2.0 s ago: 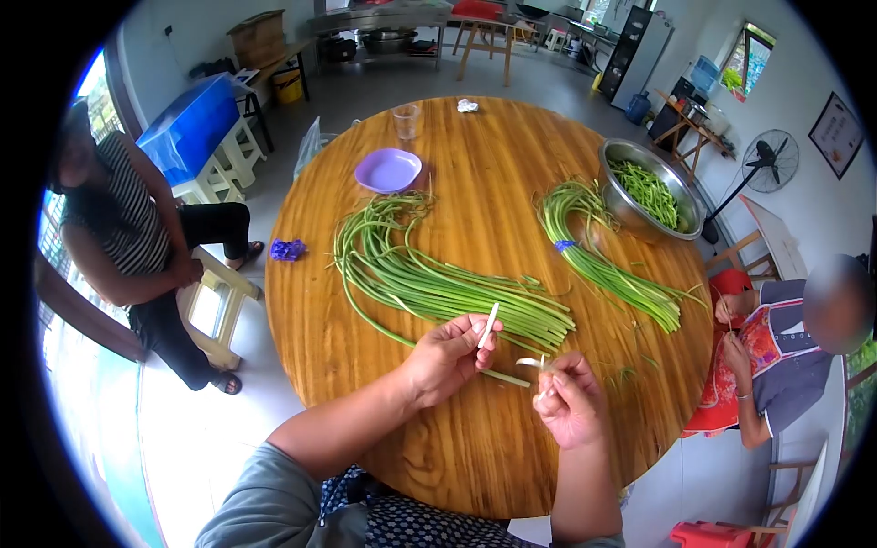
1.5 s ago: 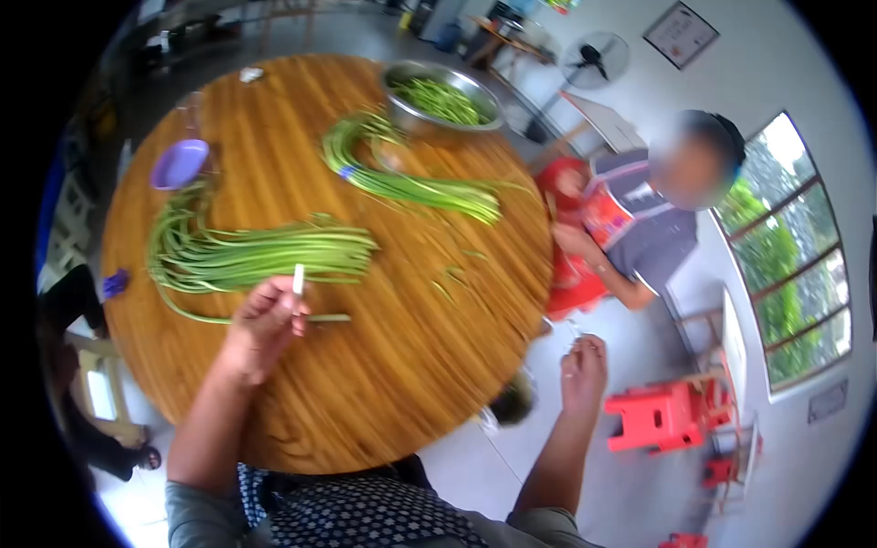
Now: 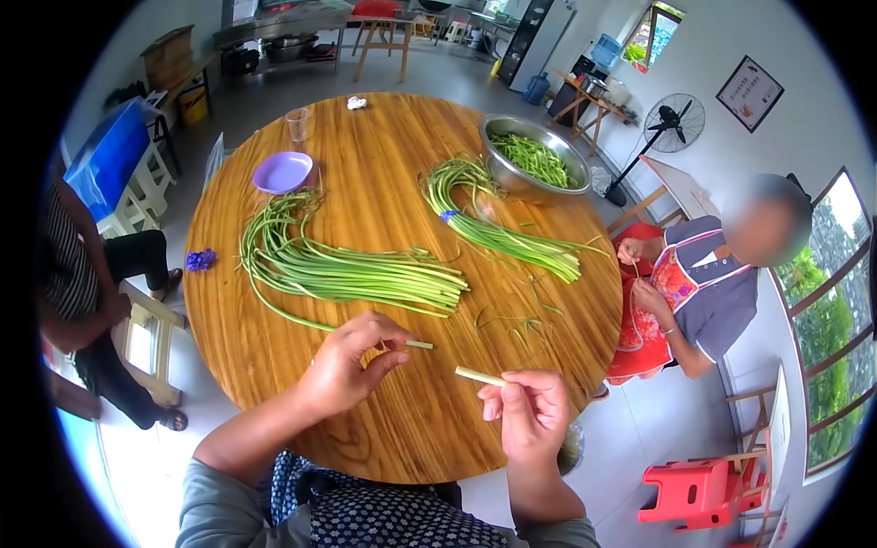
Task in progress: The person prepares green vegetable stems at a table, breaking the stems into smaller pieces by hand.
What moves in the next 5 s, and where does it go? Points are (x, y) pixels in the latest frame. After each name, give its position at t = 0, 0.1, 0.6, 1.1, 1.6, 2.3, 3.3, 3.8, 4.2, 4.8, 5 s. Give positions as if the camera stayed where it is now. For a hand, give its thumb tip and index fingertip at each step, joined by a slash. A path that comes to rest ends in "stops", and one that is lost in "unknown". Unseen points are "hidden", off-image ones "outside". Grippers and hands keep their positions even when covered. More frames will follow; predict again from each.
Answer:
long green garlic scape: (285, 315) (287, 316) (289, 316) (296, 312) (293, 317) (292, 317) (261, 262) (294, 335) (281, 313) (272, 332) (270, 326)
left hand: (405, 361)/(406, 340) (393, 357)/(395, 337) (371, 338)/(372, 330) (403, 326)/(404, 318) (409, 324)/(419, 329) (405, 324)/(414, 324) (311, 244)/(323, 229) (418, 359)/(429, 349) (422, 341)/(429, 331) (400, 333)/(408, 331) (397, 324)/(402, 319)
right hand: (508, 383)/(511, 373) (507, 380)/(513, 369) (574, 177)/(582, 161) (429, 317)/(434, 327) (431, 308)/(421, 316) (505, 280)/(500, 275) (566, 310)/(569, 308) (628, 414)/(632, 412) (465, 341)/(462, 345) (423, 315)/(419, 328) (419, 310)/(413, 311)

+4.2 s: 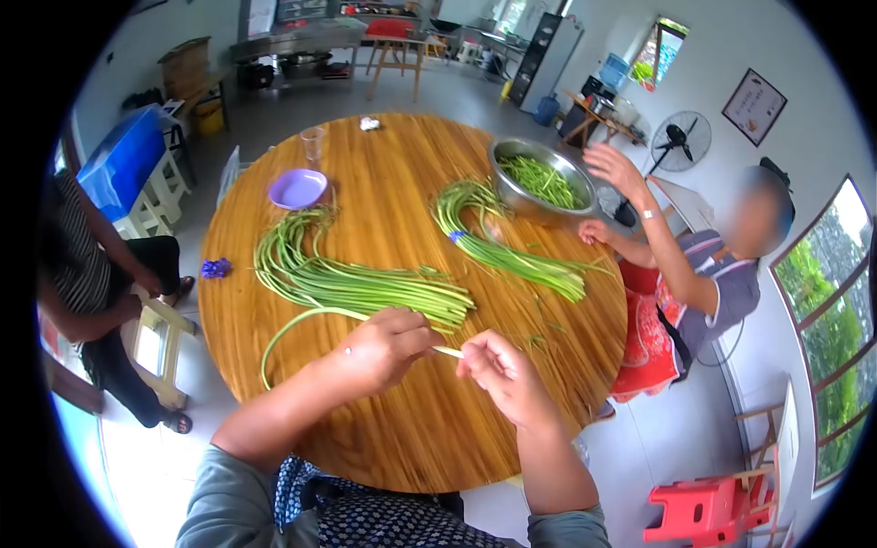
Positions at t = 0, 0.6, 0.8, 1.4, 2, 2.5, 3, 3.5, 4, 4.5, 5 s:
long green garlic scape: (293, 322) (281, 331) (279, 326) (282, 325) (285, 332) (311, 299) (191, 316) (267, 292) (278, 315) (302, 331) (305, 324)
left hand: (426, 352)/(433, 343) (406, 344)/(414, 343) (403, 335)/(408, 331) (405, 335)/(408, 329) (402, 328)/(406, 320) (226, 181)/(229, 164) (206, 106)/(216, 76) (356, 272)/(360, 263) (389, 339)/(394, 326) (402, 351)/(409, 351) (420, 332)/(429, 334)
right hand: (467, 353)/(464, 357) (428, 328)/(424, 340) (425, 324)/(419, 325) (494, 299)/(476, 300) (423, 336)/(424, 337) (518, 325)/(522, 323) (645, 444)/(647, 444) (633, 429)/(631, 430) (425, 331)/(421, 336) (429, 323)/(420, 340) (439, 316)/(436, 321)

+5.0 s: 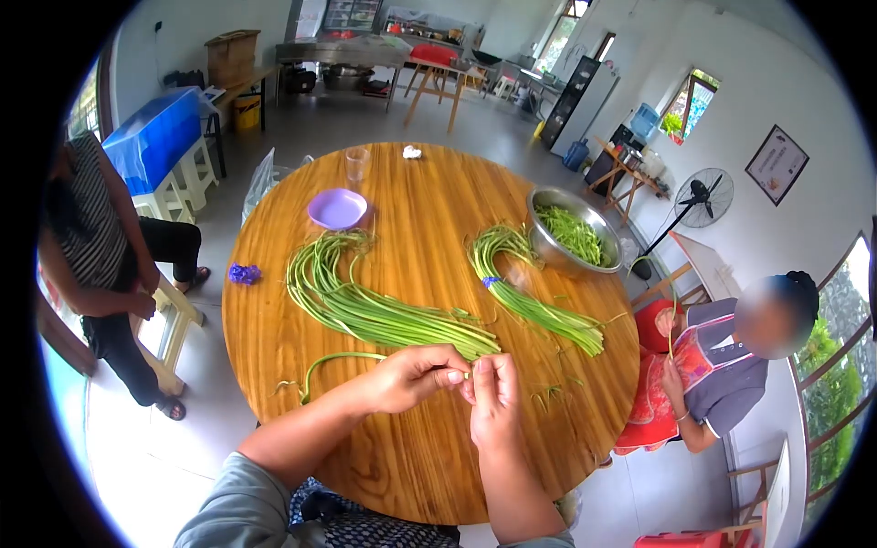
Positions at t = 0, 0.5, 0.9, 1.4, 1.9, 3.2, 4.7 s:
long green garlic scape: (345, 355) (349, 345) (340, 345) (311, 350) (279, 312) (350, 371) (338, 371)
left hand: (462, 378)/(468, 380) (452, 383)/(460, 380) (448, 371)/(448, 367) (442, 366)/(445, 356) (359, 240)/(378, 228) (450, 423)/(445, 417) (433, 412)/(437, 403)
right hand: (479, 364)/(474, 368) (506, 360)/(494, 367) (498, 361)/(488, 364) (445, 381)/(444, 373) (442, 392)/(448, 392) (606, 451)/(599, 449) (512, 389)/(499, 394)

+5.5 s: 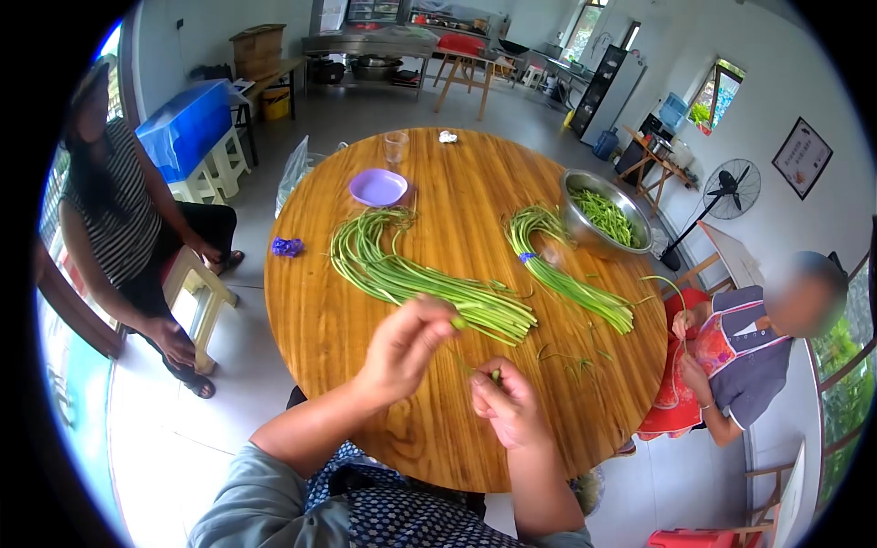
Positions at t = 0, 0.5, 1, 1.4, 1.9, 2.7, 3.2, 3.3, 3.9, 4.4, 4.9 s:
long green garlic scape: (411, 318) (387, 286) (369, 344) (369, 373) (382, 384) (392, 384) (403, 381) (401, 380) (398, 393) (364, 397) (415, 367)
left hand: (444, 325)/(445, 321) (348, 221)/(357, 187) (473, 362)/(486, 353) (465, 383)/(468, 372) (467, 389)/(470, 390) (482, 379)/(487, 375) (469, 372)/(476, 372) (466, 368)/(473, 367) (460, 346)/(466, 346) (465, 351)/(465, 358) (410, 303)/(421, 311)
right hand: (481, 380)/(481, 380) (659, 462)/(656, 464) (615, 418)/(605, 422) (496, 370)/(498, 383) (494, 369)/(501, 374) (494, 369)/(491, 374) (559, 354)/(551, 352) (567, 351)/(559, 346) (618, 208)/(620, 205) (479, 363)/(483, 356) (494, 414)/(500, 409)

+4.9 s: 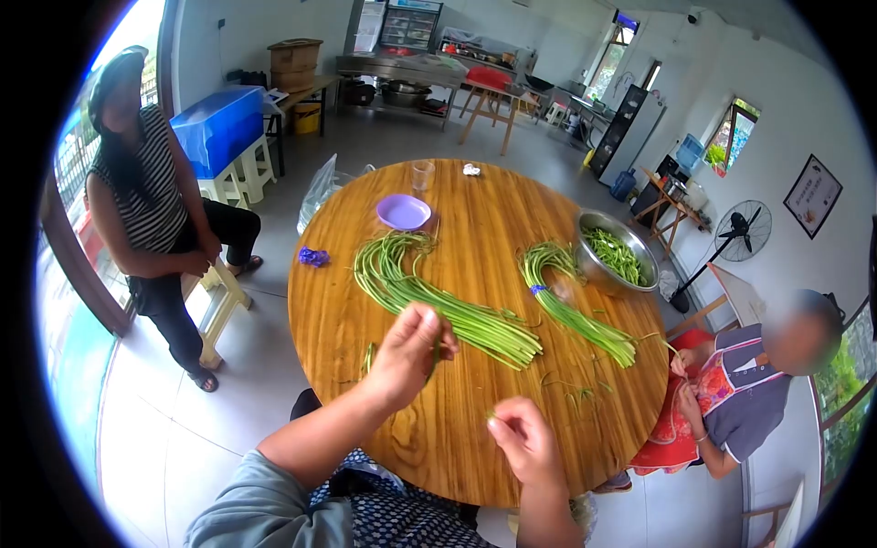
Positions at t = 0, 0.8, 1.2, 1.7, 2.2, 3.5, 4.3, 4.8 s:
long green garlic scape: (428, 373) (395, 358) (420, 356) (417, 347) (408, 349) (428, 282) (447, 409) (450, 404)
left hand: (429, 315)/(438, 324) (461, 338)/(470, 329) (482, 348)/(490, 339) (478, 347)/(484, 337) (461, 345)/(462, 338) (425, 225)/(427, 226) (501, 366)/(503, 370) (496, 363)/(501, 364)
right hand: (496, 424)/(501, 420) (655, 479)/(659, 480) (556, 413)/(559, 404) (498, 400)/(518, 389) (527, 378)/(534, 361) (614, 505)/(617, 505) (519, 341)/(519, 352) (512, 355)/(510, 352)

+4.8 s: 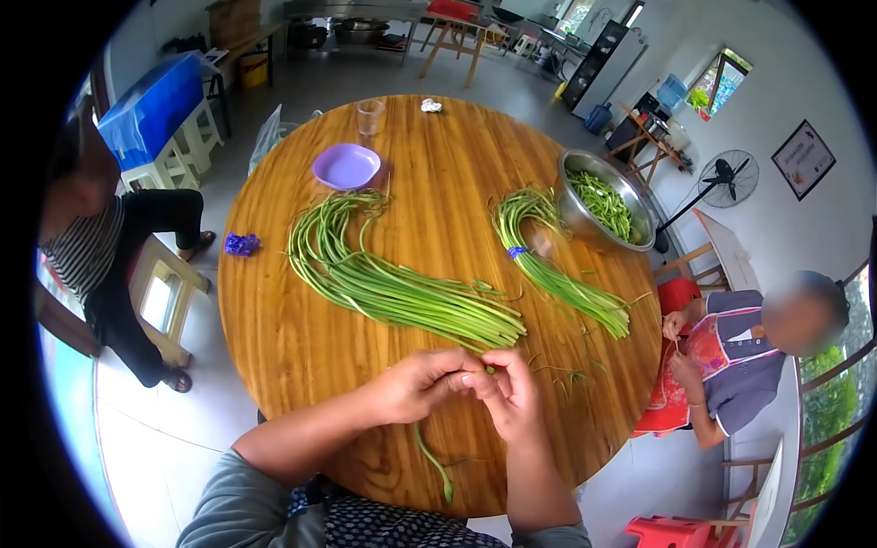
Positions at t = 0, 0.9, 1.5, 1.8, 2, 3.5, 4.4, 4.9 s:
long green garlic scape: (419, 438) (405, 436) (411, 380) (436, 388) (439, 393) (453, 391) (461, 390) (401, 387)
left hand: (473, 382)/(479, 379) (472, 374)/(471, 381) (413, 299)/(430, 301) (436, 322)/(455, 328) (444, 333)/(462, 341) (475, 386)/(480, 390) (472, 377)/(479, 366) (409, 291)/(428, 292)
right hand: (493, 368)/(490, 362) (482, 378)/(489, 369) (669, 440)/(677, 437) (629, 487)/(629, 487) (644, 465)/(644, 465) (504, 371)/(499, 374) (487, 383)/(494, 376) (654, 398)/(653, 398)

